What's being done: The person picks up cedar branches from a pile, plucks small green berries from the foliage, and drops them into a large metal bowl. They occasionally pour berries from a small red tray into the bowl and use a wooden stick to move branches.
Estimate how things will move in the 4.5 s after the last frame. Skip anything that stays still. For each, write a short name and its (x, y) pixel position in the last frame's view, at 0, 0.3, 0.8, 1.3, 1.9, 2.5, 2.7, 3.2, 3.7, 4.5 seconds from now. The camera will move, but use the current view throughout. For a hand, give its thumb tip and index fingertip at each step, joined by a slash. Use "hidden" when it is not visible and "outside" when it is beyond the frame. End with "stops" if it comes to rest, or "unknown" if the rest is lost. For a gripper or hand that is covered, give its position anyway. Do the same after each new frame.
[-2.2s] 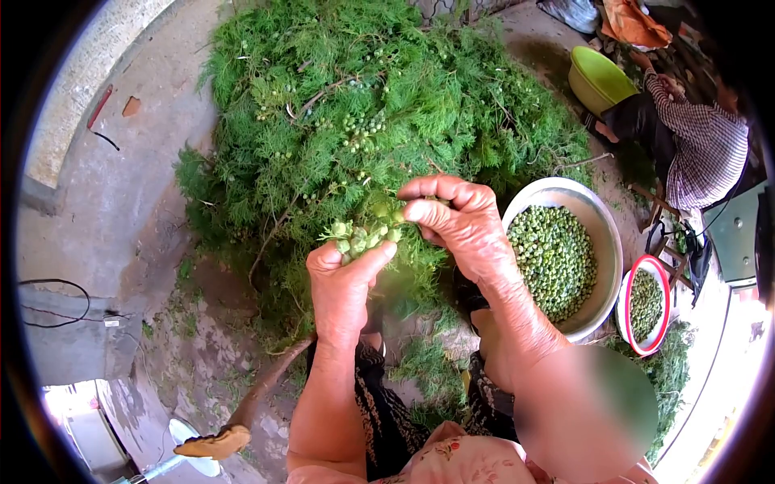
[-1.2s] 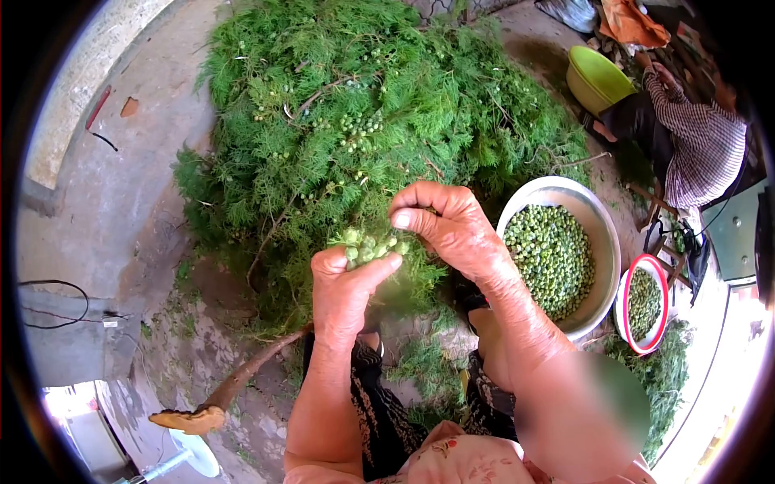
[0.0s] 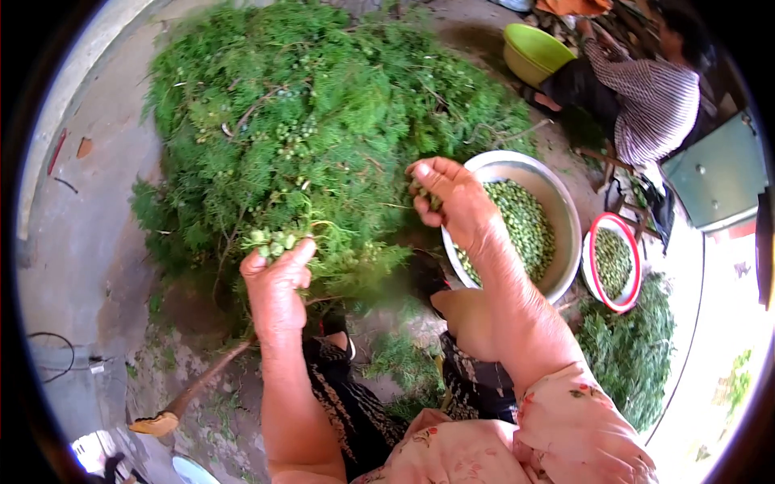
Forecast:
cedar branch with green berries and a woody stem: (309, 276) (328, 307) (404, 420) (417, 451) (397, 423) (397, 412) (394, 410) (390, 409) (387, 403) (403, 398)
left hand: (308, 244)/(287, 246) (322, 270)/(298, 279) (425, 386)/(419, 381) (472, 438)/(458, 410) (436, 407)/(427, 389) (424, 395)/(396, 366) (427, 394)/(398, 361) (426, 396)/(397, 371) (419, 395)/(395, 370) (440, 401)/(439, 395)
right hand: (419, 167)/(413, 174) (529, 194)/(523, 184) (578, 269)/(568, 249) (473, 398)/(467, 398) (481, 373)/(476, 376) (471, 381)/(470, 373) (442, 408)/(441, 393) (451, 384)/(449, 379) (429, 414)/(426, 406) (457, 374)/(448, 368)

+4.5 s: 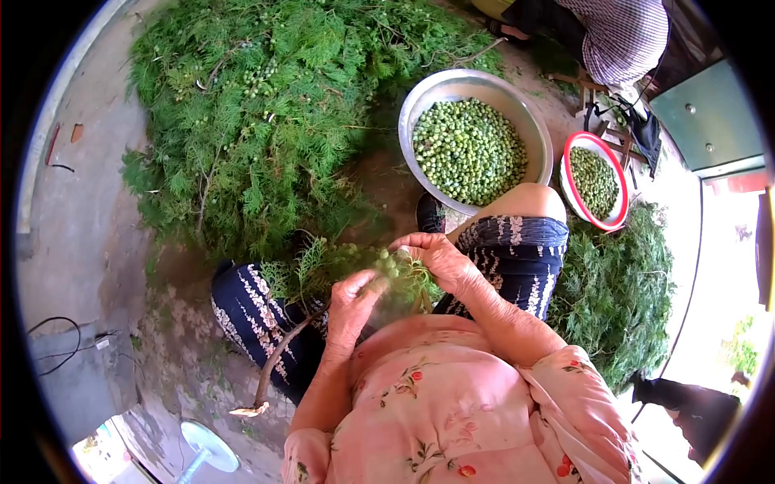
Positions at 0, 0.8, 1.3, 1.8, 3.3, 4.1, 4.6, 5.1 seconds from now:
cedar branch with green berries and a woody stem: (345, 278) (340, 287) (340, 287) (339, 285) (339, 282) (338, 279) (333, 287) (336, 291)
left hand: (384, 282)/(384, 277) (392, 291)/(391, 284) (389, 293)/(386, 284) (391, 293)/(389, 287) (380, 284)/(381, 277) (378, 282)/(380, 279) (360, 270)/(363, 267) (371, 288)/(375, 287)
right hand: (399, 251)/(392, 248) (392, 263)/(392, 261) (403, 238)/(402, 238) (410, 235)/(407, 238) (407, 241)/(402, 236) (386, 276)/(383, 264) (497, 155)/(500, 143) (432, 196)/(429, 189)

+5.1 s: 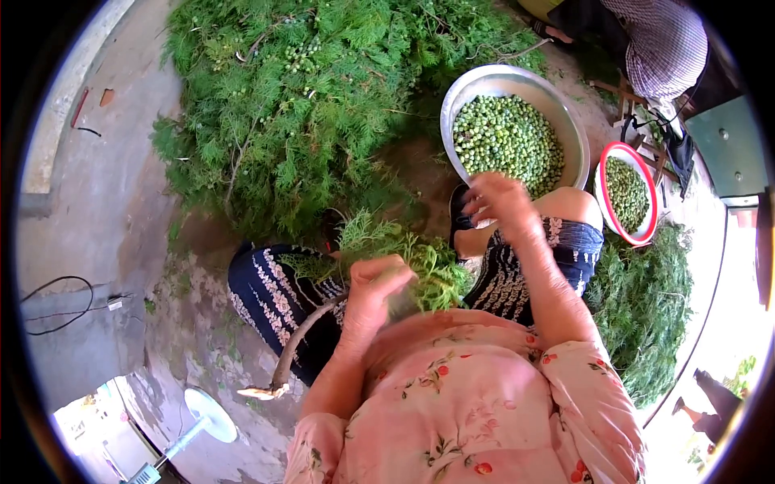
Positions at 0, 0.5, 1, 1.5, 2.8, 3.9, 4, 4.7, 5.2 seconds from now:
cedar branch with green berries and a woody stem: (369, 272) (368, 278) (365, 241) (350, 194) (336, 179) (356, 169) (355, 177) (358, 225) (357, 230)
left hand: (405, 273)/(409, 272) (425, 309)/(419, 310) (379, 279)/(385, 268) (365, 237)/(367, 207) (323, 179)/(334, 169) (384, 184)/(387, 181) (384, 195)/(386, 197) (357, 269)/(367, 275) (333, 261)/(330, 248)
right hand: (474, 187)/(470, 180) (404, 283)/(387, 258) (399, 233)/(400, 232) (392, 240)/(387, 244) (388, 271)/(380, 250) (393, 190)/(390, 168) (394, 199)/(389, 186) (395, 212)/(394, 216) (379, 219)/(386, 232)

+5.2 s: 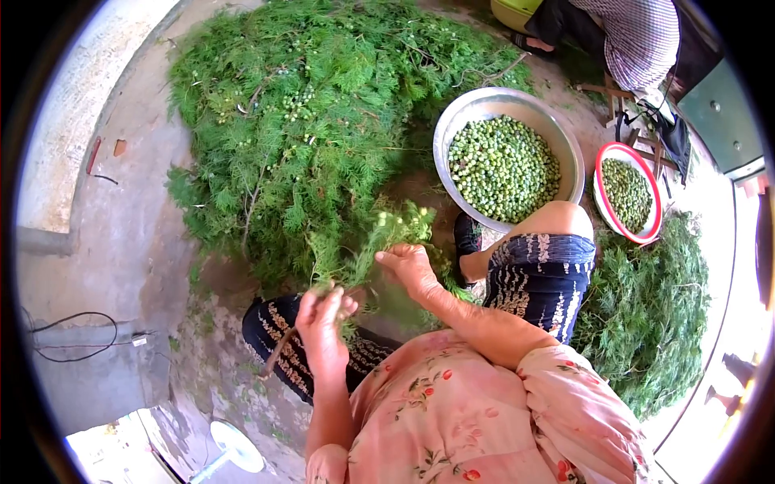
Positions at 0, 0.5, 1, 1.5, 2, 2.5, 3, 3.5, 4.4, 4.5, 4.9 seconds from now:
cedar branch with green berries and a woody stem: (357, 266) (365, 277) (367, 294) (366, 309) (366, 306) (369, 312) stops
left hand: (336, 295)/(333, 284) (377, 269)/(377, 272) (379, 280)/(377, 276) (389, 292)/(388, 282) (382, 292)/(379, 284) (394, 296)/(393, 296) (398, 298)/(397, 299) (404, 298)/(405, 299) (409, 300)/(407, 308) stops
right hand: (378, 255)/(385, 265) (376, 285)/(381, 288) (413, 271)/(408, 271) (401, 282)/(396, 274) (412, 266)/(409, 264) (395, 290)/(391, 282) (406, 276)/(401, 270) (394, 285)/(394, 282) (400, 293)/(392, 281) (399, 297)/(392, 286) (413, 259)/(410, 267)

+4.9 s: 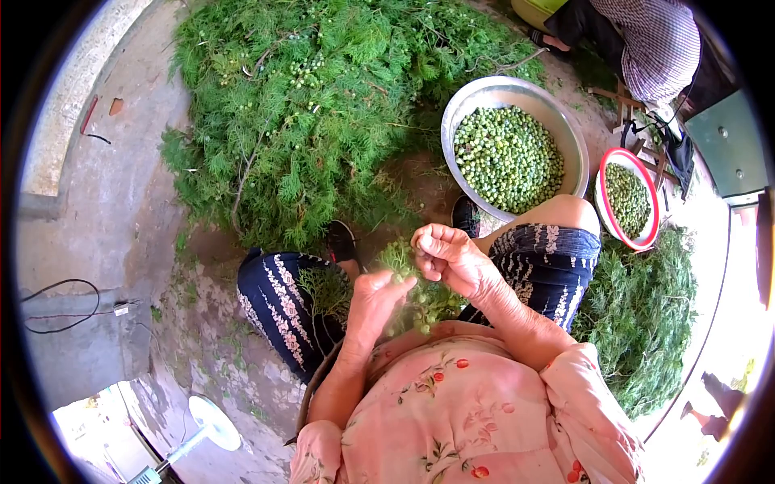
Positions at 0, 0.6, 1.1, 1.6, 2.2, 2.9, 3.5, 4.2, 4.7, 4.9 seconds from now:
cedar branch with green berries and a woody stem: (372, 294) (374, 294) (371, 291) (374, 286) (378, 278) (366, 275) stops
left hand: (411, 279)/(407, 289) (412, 276)/(409, 284) (407, 273)/(407, 277) (397, 277)/(400, 283) (412, 260)/(410, 272) (382, 256)/(374, 244) (391, 266)/(389, 266) (389, 261)/(386, 258) (385, 264)/(379, 268) (391, 268)/(386, 268)
right hand: (423, 235)/(418, 244) (405, 263)/(401, 259) (405, 268)/(407, 256) (401, 272)/(406, 260) (416, 249)/(415, 248) (489, 167)/(482, 168) (418, 209)/(419, 200) (416, 252)/(413, 250) (461, 208)/(455, 199) (427, 223)/(423, 215)

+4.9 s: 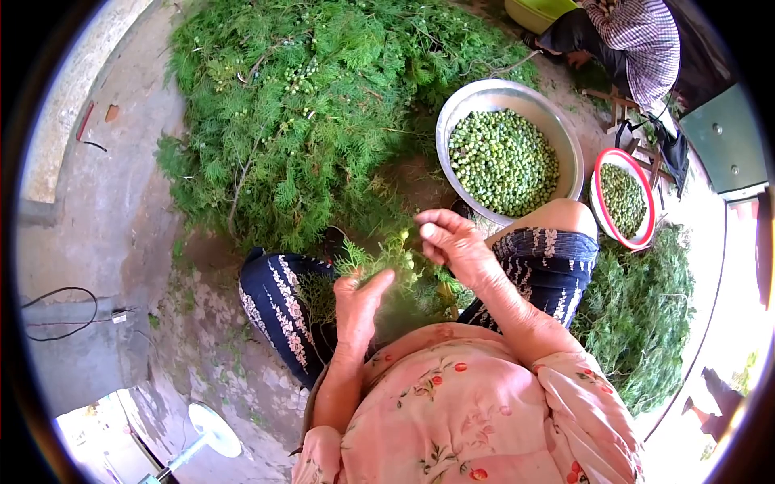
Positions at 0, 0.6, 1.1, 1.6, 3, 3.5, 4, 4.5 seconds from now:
left hand: (389, 274)/(383, 274) (378, 275)/(365, 267) (379, 277)/(371, 268) (368, 272)/(362, 269) (378, 269)/(376, 263) (379, 267)/(379, 260) (372, 265)/(362, 262) (384, 266)/(380, 261)
right hand: (424, 229)/(419, 221) (454, 202)/(452, 205) (402, 251)/(397, 251) (439, 228)/(432, 218) (400, 264)/(392, 256) (394, 275)/(389, 260) (416, 239)/(410, 231) (409, 244)/(402, 246)

